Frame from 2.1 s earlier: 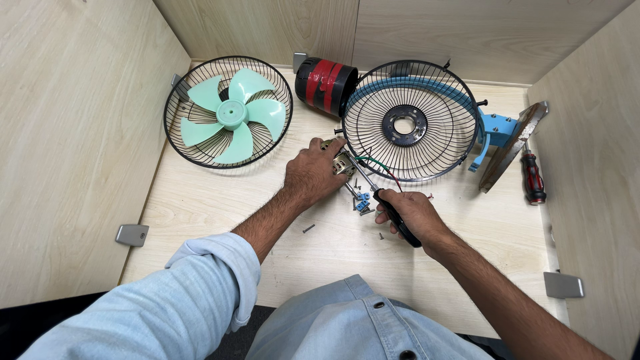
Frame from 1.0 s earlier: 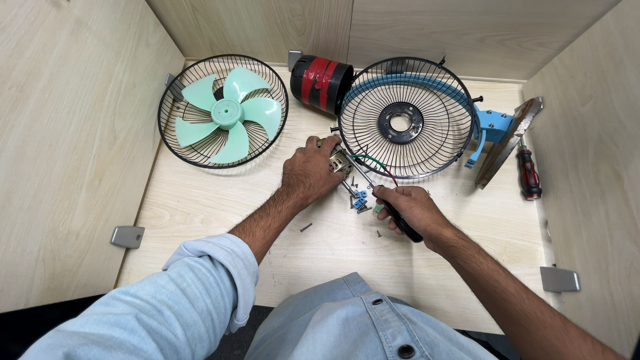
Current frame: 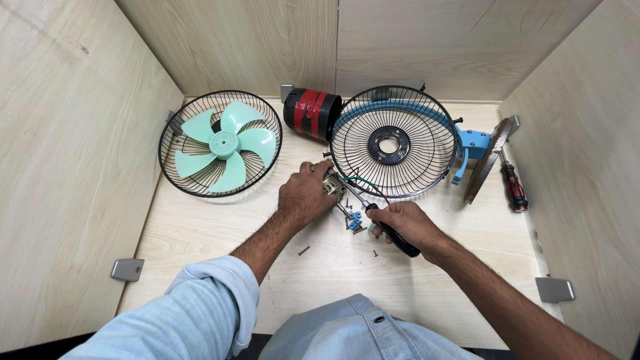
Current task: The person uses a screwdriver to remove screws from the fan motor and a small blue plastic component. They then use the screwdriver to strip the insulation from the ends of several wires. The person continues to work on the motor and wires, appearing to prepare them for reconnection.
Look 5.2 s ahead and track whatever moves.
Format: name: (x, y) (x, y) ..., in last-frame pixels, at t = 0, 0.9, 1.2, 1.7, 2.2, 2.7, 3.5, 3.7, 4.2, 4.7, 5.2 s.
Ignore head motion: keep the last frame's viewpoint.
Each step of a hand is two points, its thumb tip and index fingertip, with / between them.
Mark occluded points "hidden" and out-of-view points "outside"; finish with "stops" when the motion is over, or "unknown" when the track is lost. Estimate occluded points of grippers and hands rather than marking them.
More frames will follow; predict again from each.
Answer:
right hand: (369, 213)/(377, 229) (368, 216)/(370, 229) (373, 216)/(373, 231) (380, 210)/(377, 227) (374, 216)/(387, 228) (382, 207)/(387, 218) (384, 206)/(387, 222) (382, 209)/(390, 220) (381, 214)/(390, 222) (380, 213)/(390, 221) (379, 209)/(385, 222)

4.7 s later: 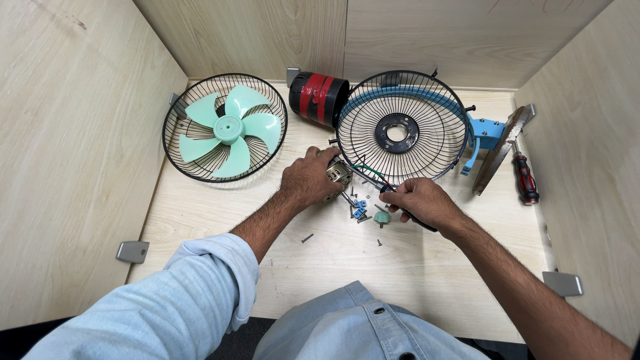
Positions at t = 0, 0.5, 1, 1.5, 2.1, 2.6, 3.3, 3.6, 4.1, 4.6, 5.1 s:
right hand: (384, 198)/(394, 207) (383, 194)/(389, 207) (387, 193)/(385, 208) (388, 196)/(384, 214) (382, 203)/(391, 208) (383, 200)/(397, 206) (382, 198)/(391, 211) (384, 199)/(391, 214) (380, 201)/(384, 214) stops

